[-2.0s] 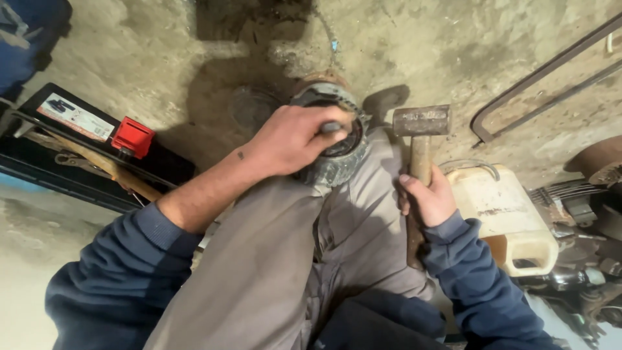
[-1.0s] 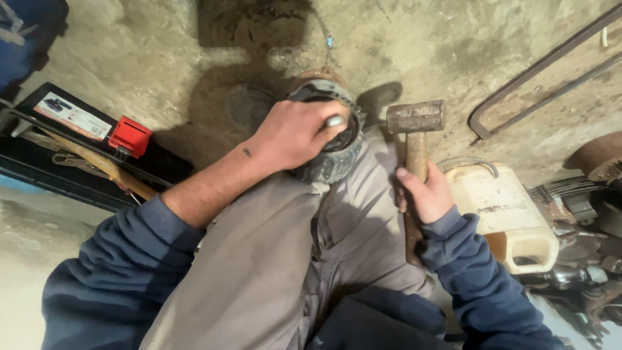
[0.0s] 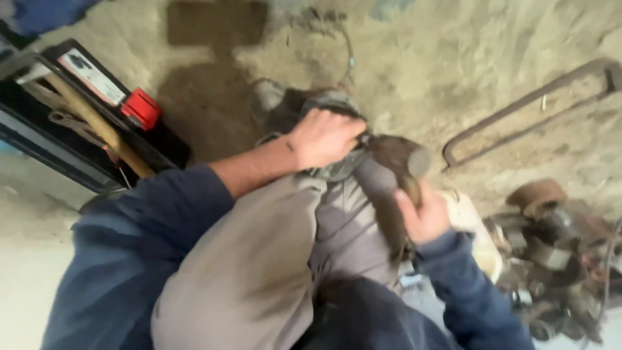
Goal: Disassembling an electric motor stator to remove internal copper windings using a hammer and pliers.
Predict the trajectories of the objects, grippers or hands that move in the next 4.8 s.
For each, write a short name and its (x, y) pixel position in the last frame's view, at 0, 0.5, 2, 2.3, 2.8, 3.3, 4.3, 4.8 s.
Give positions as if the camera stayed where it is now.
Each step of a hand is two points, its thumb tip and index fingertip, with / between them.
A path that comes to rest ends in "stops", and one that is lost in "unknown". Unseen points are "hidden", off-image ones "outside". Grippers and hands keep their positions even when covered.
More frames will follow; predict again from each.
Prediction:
wooden-handled sledge hammer: (404, 170) (437, 183) (439, 139) (426, 114) (428, 109) stops
steel chisel: (363, 138) (370, 146) (301, 64) (296, 108) (300, 124) (297, 124) (291, 129) (312, 98)
left hand: (356, 147)/(355, 139) (360, 145)/(356, 138) (317, 73)/(310, 72) (308, 120)/(296, 103) (317, 138)/(310, 121) (317, 143)/(299, 117) (304, 146)/(297, 116) (327, 109)/(325, 94)
right hand: (402, 201)/(408, 194) (425, 203)/(431, 193) (438, 150)/(421, 159) (424, 129)/(418, 137) (343, 170)/(377, 132) (371, 144)/(366, 129) (346, 168)/(367, 137) (349, 131)/(348, 119)

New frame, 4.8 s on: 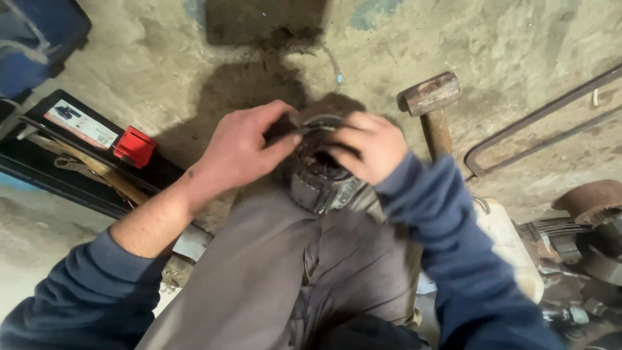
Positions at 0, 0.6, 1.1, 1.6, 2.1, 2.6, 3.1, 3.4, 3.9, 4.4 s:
wooden-handled sledge hammer: (433, 115) (433, 115) (433, 115) (433, 115) (433, 115) (435, 117) (435, 111) (430, 138) (447, 187) (533, 190)
steel chisel: (280, 128) (259, 133) (255, 121) (327, 143) (330, 157) (334, 165) (336, 163) (337, 165) (339, 154) (344, 156)
left hand: (298, 140)/(295, 122) (276, 141)/(272, 124) (269, 132)/(278, 119) (333, 150)/(344, 132) (332, 162)/(343, 145) (332, 168)/(341, 153) (330, 168)/(343, 153) (335, 167)/(344, 155) (334, 165)/(340, 153) (341, 166)/(345, 150)
right hand: (335, 154)/(332, 140) (330, 149)/(333, 145) (398, 70)/(400, 53) (412, 150)/(416, 144) (438, 144)/(443, 138) (431, 140)/(451, 130) (425, 137)/(446, 118) (426, 179)/(438, 152) (430, 223)/(451, 206) (489, 231)/(508, 210)

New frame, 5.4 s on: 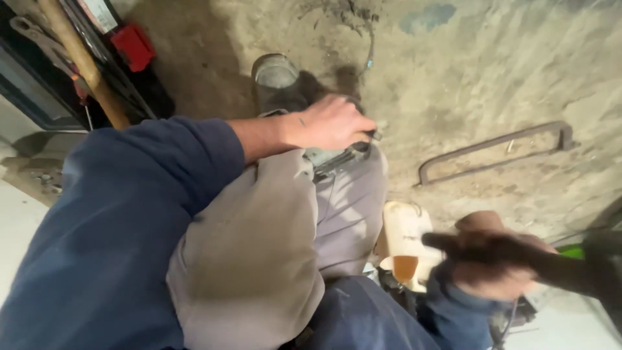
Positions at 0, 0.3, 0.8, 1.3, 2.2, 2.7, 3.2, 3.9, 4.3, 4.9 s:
wooden-handled sledge hammer: (573, 272) (469, 194) (405, 176) (411, 146) (424, 131) stops
steel chisel: (371, 134) (368, 134) (367, 137) (376, 128) (303, 121) (296, 137) (348, 88) (360, 83) (362, 133) (371, 150)
left hand: (364, 141)/(362, 133) (365, 143)/(363, 134) (364, 143)/(369, 132) (377, 132)/(386, 121) (318, 135)/(311, 112) (310, 158)/(306, 127) (347, 103)/(355, 93) (361, 101)/(369, 96) (362, 137)/(371, 132) (362, 150)/(385, 140)
right hand: (467, 234)/(462, 228) (441, 216)/(441, 211) (392, 194)/(399, 187) (399, 162)/(394, 169) (323, 173)/(370, 148) (339, 171)/(375, 138) (331, 177)/(376, 142) (446, 147)/(476, 155) stops

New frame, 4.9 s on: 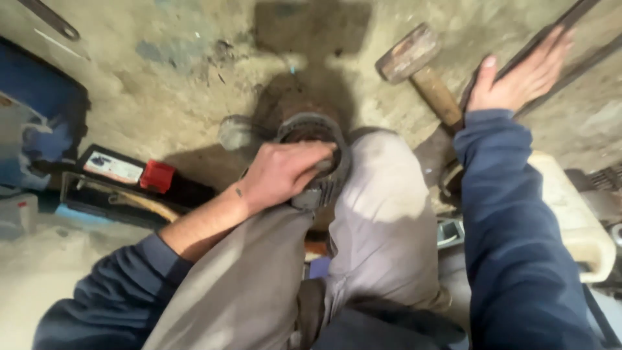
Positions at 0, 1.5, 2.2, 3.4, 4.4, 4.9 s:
wooden-handled sledge hammer: (423, 76) (532, 263) (412, 204) (474, 324) (353, 190) (386, 198)
steel chisel: (324, 164) (320, 153) (324, 157) (315, 166) (306, 168) (319, 166)
left hand: (316, 168)/(330, 146) (319, 165)/(321, 152) (322, 169)/(320, 157) stops
right hand: (489, 61)/(557, 35) (429, 242)/(472, 219) (405, 236)/(429, 203) (413, 284)/(415, 261) (369, 213)/(384, 190) (387, 220)/(402, 198)

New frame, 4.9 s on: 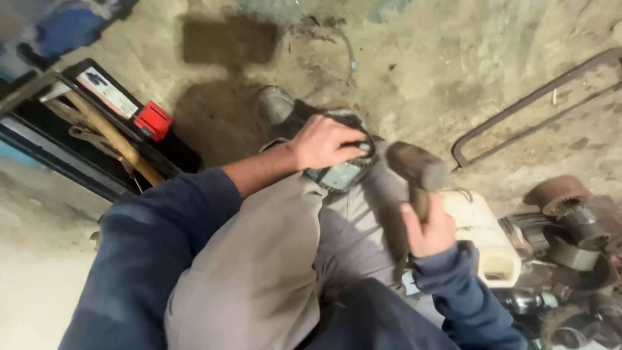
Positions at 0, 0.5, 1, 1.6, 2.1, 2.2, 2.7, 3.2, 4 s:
wooden-handled sledge hammer: (418, 181) (446, 152) (439, 140) (439, 139) (439, 140) (439, 132) (456, 138) (476, 156) (433, 171)
steel chisel: (362, 147) (312, 68) (330, 119) (355, 126) (370, 128) (370, 134) (370, 133) (372, 135) (365, 137)
left hand: (360, 151)/(364, 140) (321, 79)/(327, 72) (334, 124)/(346, 112) (359, 134)/(366, 120) (369, 136)/(370, 126) (368, 138)/(371, 127) (370, 139)/(364, 132) (368, 140)/(368, 130) (363, 145)/(363, 134)
right hand: (405, 204)/(420, 188) (428, 174)/(423, 170) (429, 159)/(422, 160) (426, 160)/(423, 162) (426, 160)/(425, 158) (427, 157)/(430, 148) (439, 172)/(443, 157) (434, 186)/(437, 176) (416, 202)/(425, 187)

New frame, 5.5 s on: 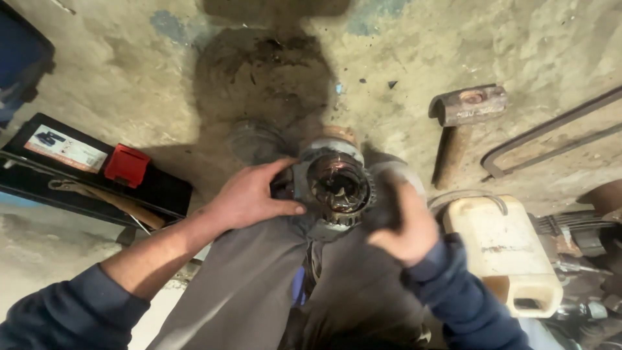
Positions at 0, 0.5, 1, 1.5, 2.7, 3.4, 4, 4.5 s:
wooden-handled sledge hammer: (460, 126) (460, 126) (460, 126) (460, 126) (460, 126) (460, 126) (457, 129) (481, 237)
steel chisel: (282, 185) (282, 196) (284, 194) (283, 198) (342, 194) (344, 196) (358, 197) (358, 204)
left hand: (301, 211)/(296, 159) (300, 223)/(287, 173) (299, 221)/(281, 177) (298, 224)/(279, 179) (347, 207)/(358, 191) (345, 204)/(356, 188) (358, 204)/(364, 190) (356, 211)/(363, 198)
right hand: (366, 238)/(395, 171) (347, 242)/(375, 175) (349, 240)/(370, 167) (338, 185)/(339, 180) (454, 173)/(459, 164) (452, 171)/(456, 161) (437, 155)/(470, 141) (457, 248)/(484, 217)

